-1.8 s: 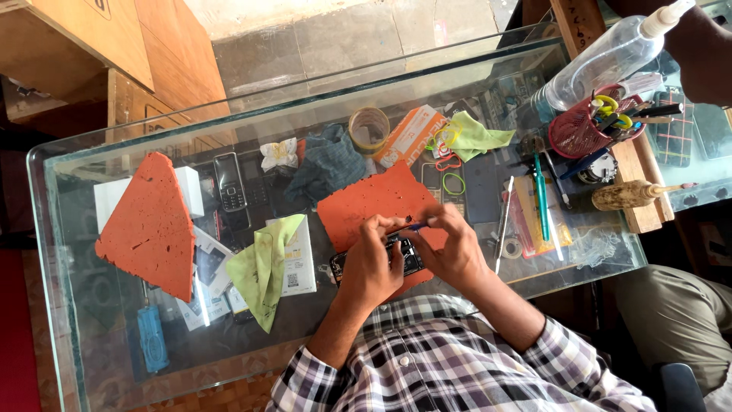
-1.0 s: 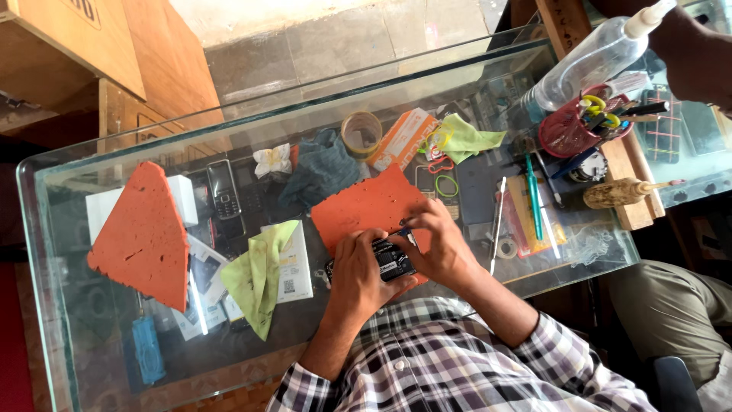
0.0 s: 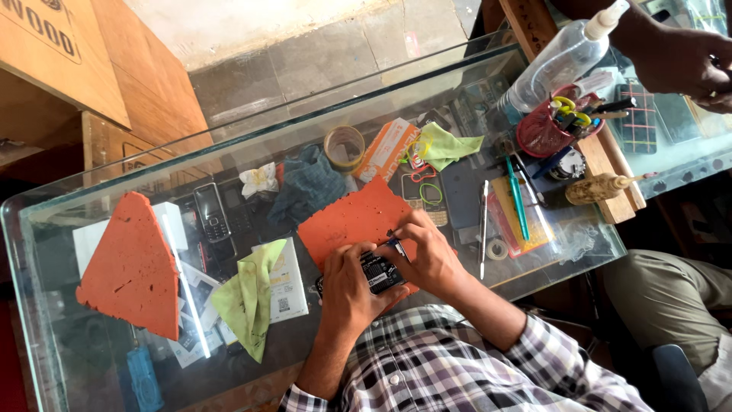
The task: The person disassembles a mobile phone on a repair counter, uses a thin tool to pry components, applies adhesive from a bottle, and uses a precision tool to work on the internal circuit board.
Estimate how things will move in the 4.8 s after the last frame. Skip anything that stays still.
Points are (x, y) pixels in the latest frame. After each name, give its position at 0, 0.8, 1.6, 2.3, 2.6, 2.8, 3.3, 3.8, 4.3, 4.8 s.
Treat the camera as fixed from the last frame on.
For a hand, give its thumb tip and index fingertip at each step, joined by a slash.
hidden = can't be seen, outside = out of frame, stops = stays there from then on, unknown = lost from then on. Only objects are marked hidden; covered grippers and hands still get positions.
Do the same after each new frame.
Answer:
opened black smartphone: (368, 275) (371, 274) (381, 251) (373, 277) (376, 273) stops
blue precision screwdriver: (393, 241) (400, 242) (512, 213) (502, 202) stops
stained adhesive bottle with nozzle: (597, 189) (597, 189) (597, 189) (539, 226) (454, 271) (451, 266) (446, 265) (450, 277) (508, 254) (594, 181)
left hand: (410, 291)/(369, 247) (409, 292)/(371, 248) (402, 264)/(371, 238) (368, 242)/(357, 232) (371, 244)/(359, 231) (371, 245)/(360, 231) (372, 246)/(360, 232) (370, 242)/(359, 229) (363, 240)/(353, 228) (363, 241)/(351, 226)
right hand: (383, 251)/(402, 231) (392, 248)/(405, 240) (505, 217)/(510, 200) (521, 234)/(554, 208) (446, 281)/(456, 249) (445, 274)/(453, 243) (439, 272)/(448, 241) (443, 289)/(451, 256) (502, 264)/(515, 239) (579, 190)/(617, 174)

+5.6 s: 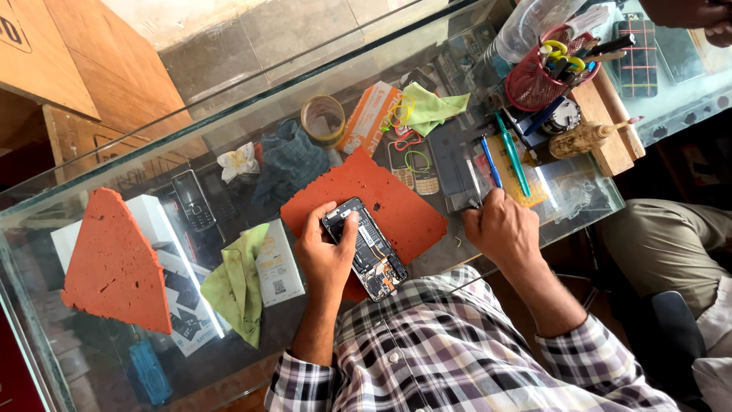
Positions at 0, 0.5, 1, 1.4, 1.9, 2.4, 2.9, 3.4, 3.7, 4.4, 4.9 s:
thin silver pry tool: (474, 183) (433, 267) (415, 282) (417, 280) (420, 284) (420, 289) (420, 287) (419, 287) (418, 284) (410, 262) (410, 259)
right hand: (478, 209)/(493, 213) (414, 256)/(409, 243) (395, 264)/(390, 251) (398, 260)/(398, 253) (396, 264)/(393, 252) (395, 267)/(394, 254) (393, 266)/(396, 258) (396, 263)/(393, 256) (393, 264)/(392, 252) (383, 241)/(384, 229) (381, 231)/(381, 224)

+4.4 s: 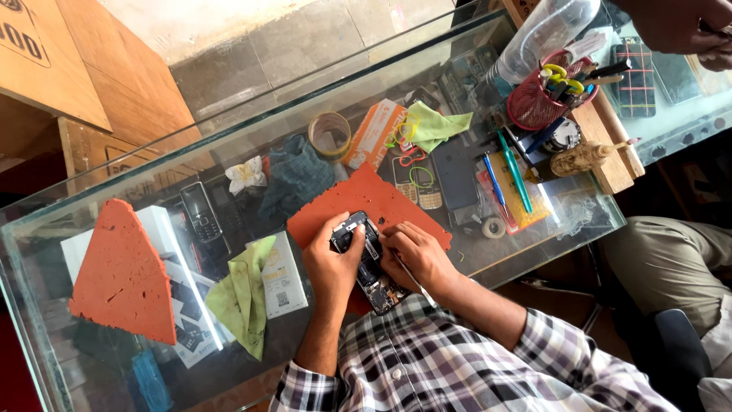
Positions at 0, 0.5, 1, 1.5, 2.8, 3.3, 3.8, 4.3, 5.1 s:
opened black smartphone: (369, 262) (371, 263) (370, 263) (369, 263) (376, 280) (373, 274) stops
thin silver pry tool: (412, 276) (412, 273) (413, 270) (411, 270) (422, 253) (408, 262) (425, 262) (437, 277) (433, 315)
left hand: (361, 228)/(347, 215) (362, 229)/(347, 216) (362, 229)/(348, 215) (361, 229)/(346, 215) (369, 239)/(365, 230) stops
right hand: (387, 255)/(387, 243) (385, 246)/(384, 238) (386, 244)/(392, 240) (385, 244)/(391, 239) (387, 236)/(392, 236) (370, 246)/(364, 235) (388, 236)/(390, 232) (404, 260)/(407, 264) (405, 276)/(401, 271)

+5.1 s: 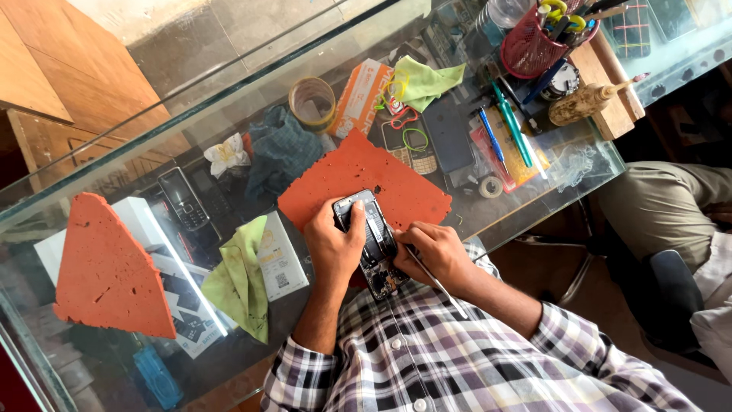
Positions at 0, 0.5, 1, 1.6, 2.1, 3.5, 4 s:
thin silver pry tool: (435, 280) (432, 276) (425, 274) (429, 272) (433, 273) (432, 275) (426, 268)
right hand: (403, 244)/(399, 239) (399, 241)/(398, 235) (395, 240)/(395, 233) (396, 230)/(405, 237) (402, 236)/(405, 238) (397, 234)/(402, 234) (394, 233)/(398, 230)

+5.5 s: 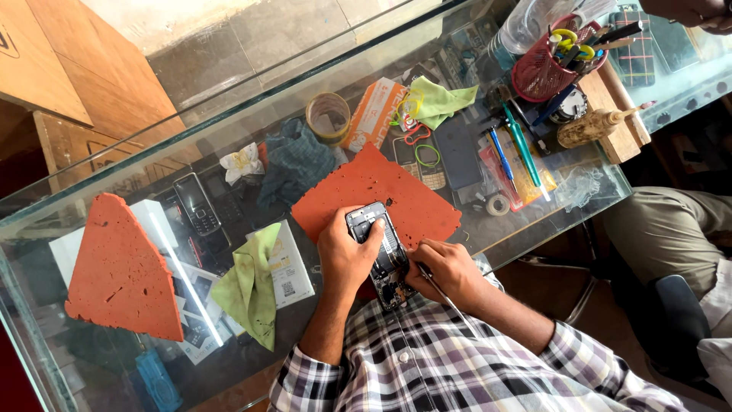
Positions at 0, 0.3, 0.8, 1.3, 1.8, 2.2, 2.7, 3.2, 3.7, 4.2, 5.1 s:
thin silver pry tool: (446, 298) (450, 304) (451, 301) (523, 244) (434, 263) (422, 272) (449, 252) (419, 275) (507, 238) (454, 281) (452, 295)
left hand: (381, 221)/(366, 212) (380, 221)/(364, 211) (379, 220)/(363, 210) (381, 222)/(362, 205) (380, 222)/(361, 204) (383, 221)/(362, 204) (381, 223)/(363, 205) (383, 224)/(364, 206) (374, 216)/(354, 201) (367, 216)/(343, 199) (368, 217)/(345, 199)
right hand: (415, 265)/(412, 259) (415, 268)/(422, 269) (415, 264)/(414, 259) (485, 200)/(478, 194) (411, 239)/(405, 229) (397, 235)/(398, 222) (413, 220)/(417, 213) (396, 231)/(399, 220) (481, 202)/(472, 184) (425, 262)/(418, 252) (423, 268)/(418, 257)

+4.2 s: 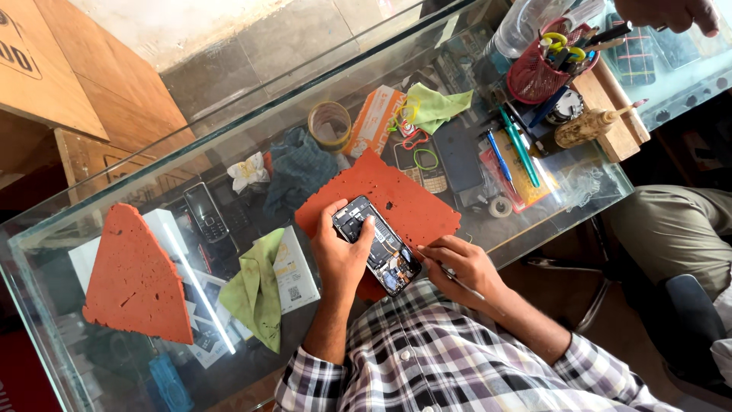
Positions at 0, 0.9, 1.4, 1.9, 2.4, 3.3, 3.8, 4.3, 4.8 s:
thin silver pry tool: (457, 280) (455, 293) (438, 280) (417, 259) (420, 254) (412, 245) (418, 242) (431, 251) (452, 286)
right hand: (428, 262)/(421, 253) (426, 268)/(420, 257) (406, 250)/(402, 241) (389, 236)/(388, 225) (385, 224)/(386, 217) (370, 233)/(360, 220) (377, 222)/(375, 214) (393, 230)/(399, 226) (414, 260)/(421, 259)

